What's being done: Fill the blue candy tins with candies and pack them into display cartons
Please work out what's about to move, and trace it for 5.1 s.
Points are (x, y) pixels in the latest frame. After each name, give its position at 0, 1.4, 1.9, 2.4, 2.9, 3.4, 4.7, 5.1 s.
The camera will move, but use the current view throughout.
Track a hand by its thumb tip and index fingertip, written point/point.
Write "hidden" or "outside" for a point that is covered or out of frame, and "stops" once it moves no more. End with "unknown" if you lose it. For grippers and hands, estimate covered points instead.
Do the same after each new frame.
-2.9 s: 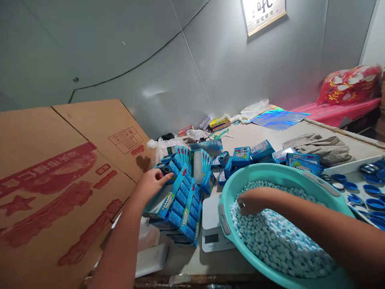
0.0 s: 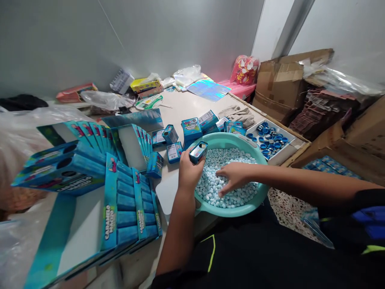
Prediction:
blue candy tin: (198, 152) (199, 155) (209, 162) stops
handful of pale blue candies: hidden (220, 159) (217, 141) (217, 143) stops
left hand: (205, 157)/(197, 147) (204, 160)/(198, 150) (213, 167)/(210, 155) (214, 168)/(211, 156) (214, 168)/(211, 156) (213, 168)/(210, 155) (214, 166)/(210, 153) (215, 165)/(210, 154)
right hand: (220, 197)/(219, 180) (209, 171)/(211, 163) (208, 135)/(213, 132) (208, 137)/(213, 135) (209, 137)/(213, 136) (208, 137)/(212, 137) (212, 134)/(215, 136) (212, 134)/(214, 136)

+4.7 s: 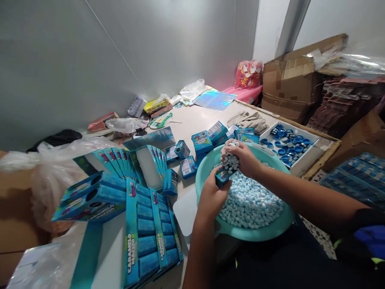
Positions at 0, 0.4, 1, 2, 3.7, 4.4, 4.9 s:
blue candy tin: (223, 177) (222, 177) (220, 176) (219, 175) (205, 169) (221, 176) (218, 176)
left hand: (230, 180)/(224, 166) (231, 179)/(224, 167) (231, 178)/(224, 166) (229, 176)/(220, 166) (215, 168)/(204, 161) (230, 178)/(223, 167) (229, 178)/(222, 165)
right hand: (224, 148)/(227, 149) (224, 148)/(227, 149) (223, 151)/(226, 153) (222, 154)/(224, 161) (216, 210)/(220, 197) (219, 151)/(222, 154) (225, 149)/(226, 152)

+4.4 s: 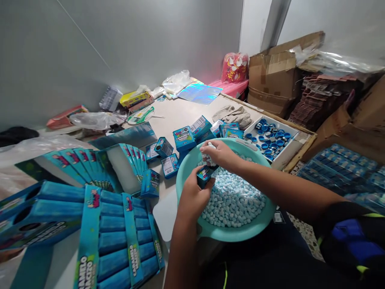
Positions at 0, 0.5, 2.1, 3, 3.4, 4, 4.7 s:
blue candy tin: (206, 175) (203, 175) (189, 175) (165, 221) (169, 226) stops
left hand: (213, 178)/(206, 166) (211, 178)/(204, 165) (196, 177)/(185, 166) (175, 227)/(151, 224) (193, 279)/(190, 272) (210, 268)/(210, 271) (213, 264)/(213, 269)

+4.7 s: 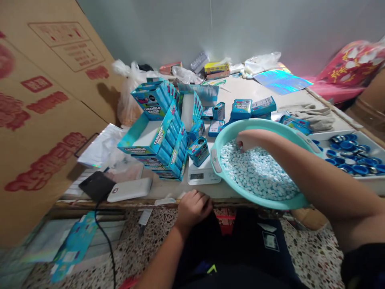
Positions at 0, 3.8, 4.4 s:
left hand: (209, 199)/(208, 201) (224, 145)/(231, 139) (228, 144)/(230, 135)
right hand: (243, 152)/(240, 150) (235, 158)/(236, 154) (239, 153)/(234, 142)

